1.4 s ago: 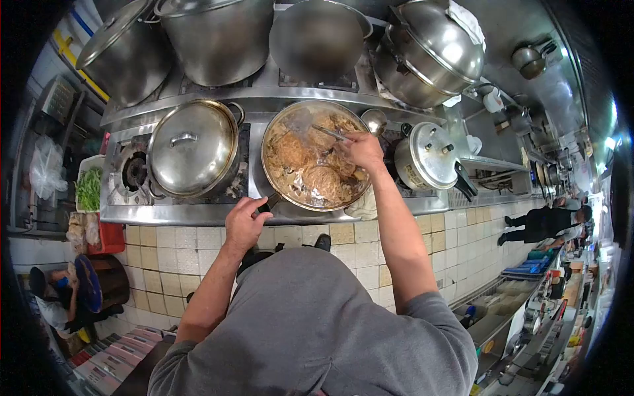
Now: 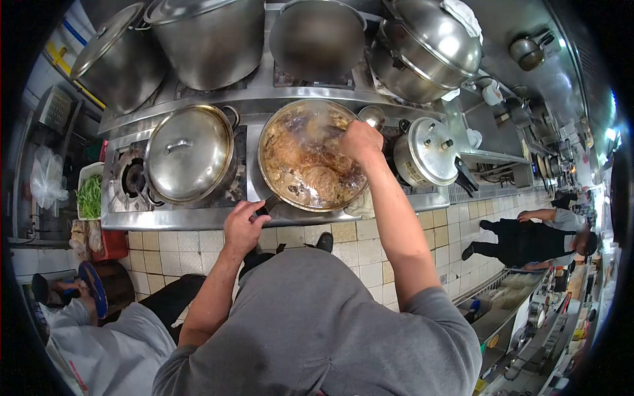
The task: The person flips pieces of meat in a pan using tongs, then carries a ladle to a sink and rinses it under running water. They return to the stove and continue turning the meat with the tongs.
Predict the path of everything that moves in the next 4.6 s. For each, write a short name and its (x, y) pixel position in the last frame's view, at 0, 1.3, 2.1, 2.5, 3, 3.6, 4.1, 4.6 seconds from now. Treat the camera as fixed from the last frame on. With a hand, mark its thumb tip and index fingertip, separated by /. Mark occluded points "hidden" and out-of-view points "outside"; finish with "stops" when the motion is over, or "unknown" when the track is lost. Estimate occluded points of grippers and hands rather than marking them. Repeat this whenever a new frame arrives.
metal tongs: (337, 132) (364, 203) (358, 199) (359, 195) (313, 171) (313, 160) (333, 161) (320, 149)
braised meat piece: (285, 151) (285, 151) (285, 151) (285, 151) (285, 151) (288, 141) (304, 137) (297, 141)
right hand: (347, 136)/(353, 134) (376, 214)/(379, 203) (371, 207)/(370, 196) (373, 204)/(374, 192) (324, 183)/(325, 169) (321, 169)/(323, 165) (339, 166)/(343, 169) (332, 160)/(334, 158)

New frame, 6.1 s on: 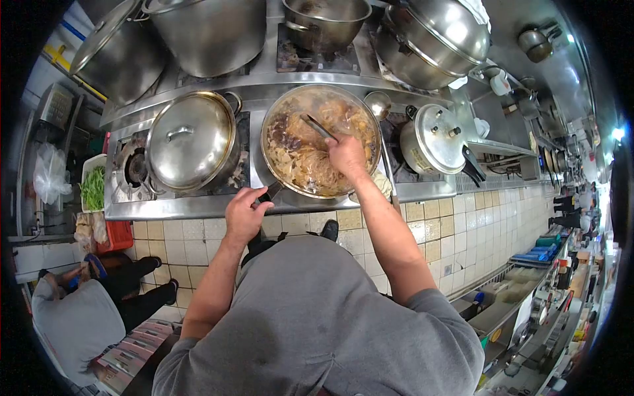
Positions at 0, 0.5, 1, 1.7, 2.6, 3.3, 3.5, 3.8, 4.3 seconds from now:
metal tongs: (322, 130) (333, 130) (365, 182) (352, 185) (345, 186) (358, 187) (352, 190) (348, 187) (350, 184)
right hand: (328, 137)/(333, 139) (337, 141)/(344, 139) (379, 191)/(379, 178) (372, 192)/(366, 182) (357, 195)/(358, 185) (365, 199)/(370, 193) (357, 203)/(363, 191) (358, 202)/(361, 188) (368, 194)/(366, 181)

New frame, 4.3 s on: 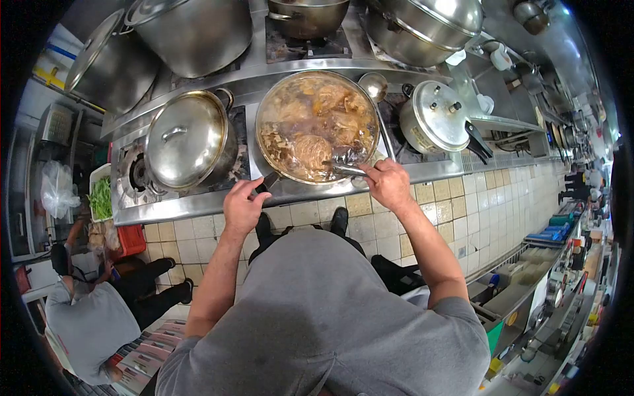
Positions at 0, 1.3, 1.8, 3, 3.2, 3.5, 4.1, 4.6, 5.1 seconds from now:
metal tongs: (347, 168) (343, 165) (307, 158) (334, 138) (345, 150) (385, 157) stops
braised meat piece: (312, 151) (302, 144) (296, 147) (308, 145) stops
left hand: (267, 193)/(260, 177) (268, 193)/(261, 176) (267, 193)/(261, 176) (268, 194)/(260, 177) (267, 192)/(262, 176) (267, 193)/(262, 176) (261, 195)/(252, 174) (258, 272)/(244, 262) (271, 257)/(263, 253)
right hand: (367, 177)/(363, 164) (353, 179)/(356, 181) (317, 170)/(322, 156) (345, 150)/(351, 145) (355, 164)/(362, 158) (388, 171)/(393, 168) (403, 173)/(408, 168) (411, 194)/(410, 191) (404, 219)/(408, 210)

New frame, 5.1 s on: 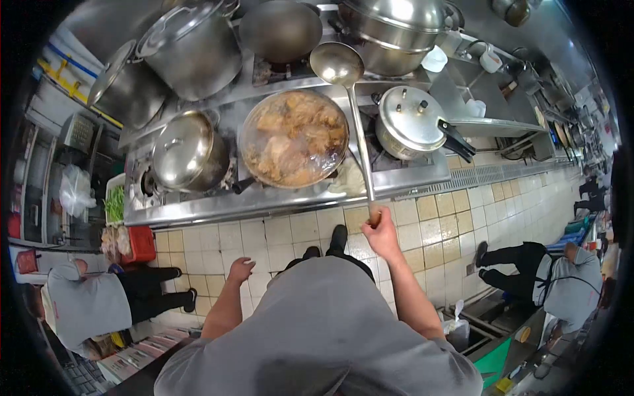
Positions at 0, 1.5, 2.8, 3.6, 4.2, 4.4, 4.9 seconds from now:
long steel ladle with wooden grip: (361, 134) (393, 189) (520, 252) (540, 144) (515, 97) (513, 91) (510, 89)
chrome faucet handle: hidden hidden hidden (485, 55) (463, 51) (466, 51) (457, 52)
left hand: (255, 260)/(251, 257) (279, 278)/(272, 275) (481, 195)/(478, 194) (481, 96)/(477, 92) (459, 51)/(455, 51) (461, 46)/(461, 50) (471, 68)/(470, 73)
right hand: (366, 216)/(372, 208) (423, 260)/(428, 250) (510, 275)/(505, 281) (542, 171)/(541, 173) (528, 106)/(527, 108) (526, 97)/(524, 98) (523, 93)/(519, 94)

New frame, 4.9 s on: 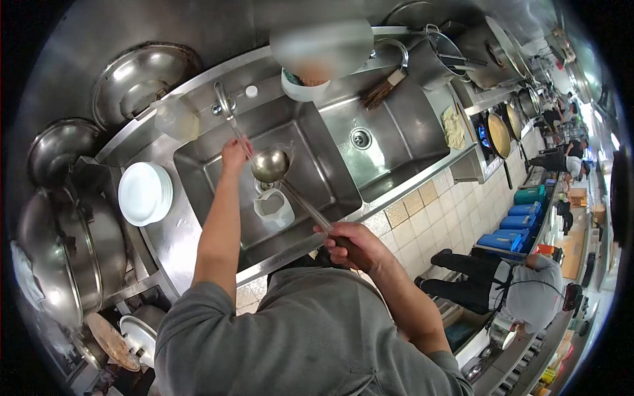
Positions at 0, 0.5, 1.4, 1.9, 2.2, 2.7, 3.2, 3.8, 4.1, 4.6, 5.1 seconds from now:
long steel ladle with wooden grip: (302, 203) (315, 204) (312, 191) (298, 184) (248, 173) (242, 170) (222, 136) (235, 141) (259, 155) (438, 163) (478, 113)
left hand: (245, 131)/(247, 141) (270, 147)/(267, 141) (262, 156)/(263, 152) (277, 178)/(278, 177) (249, 162)/(247, 159) (251, 165)/(242, 164) (232, 129)/(228, 128) (242, 131)/(234, 130) (267, 146)/(265, 144) (427, 163)/(431, 158) (397, 177)/(401, 152)
right hand: (330, 226)/(319, 228) (333, 246)/(332, 238) (372, 244)/(367, 227) (302, 214)/(295, 203) (353, 231)/(348, 223) (391, 313)/(389, 316) (406, 283)/(405, 281) (410, 240)/(408, 235) (426, 202)/(420, 197) (458, 191)/(447, 183) (481, 168)/(475, 148)

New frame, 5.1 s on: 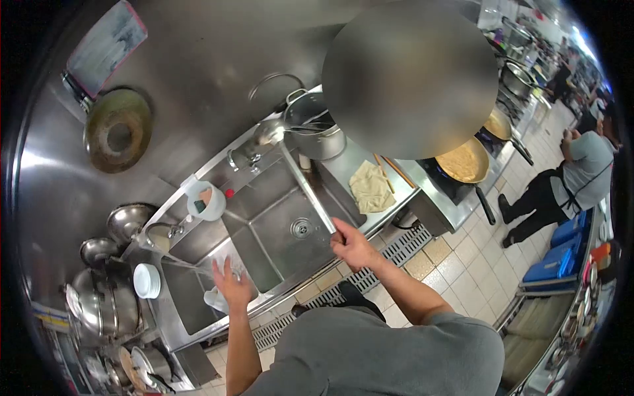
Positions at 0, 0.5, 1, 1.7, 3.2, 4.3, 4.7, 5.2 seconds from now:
long steel ladle with wooden grip: (301, 180) (306, 147) hidden hidden hidden hidden hidden hidden
chrome faucet handle: (173, 232) (173, 232) (173, 232) hidden (169, 230) (169, 241) stops
left hand: (242, 273)/(227, 255) (241, 383)/(235, 384) outside outside outside outside outside outside
right hand: (334, 245)/(327, 221) (303, 170)/(305, 171) (348, 112)/(346, 105) (321, 83)/(322, 81) (173, 238)/(174, 233) (167, 282)/(169, 275) (212, 293)/(219, 291) (263, 331)/(269, 335)

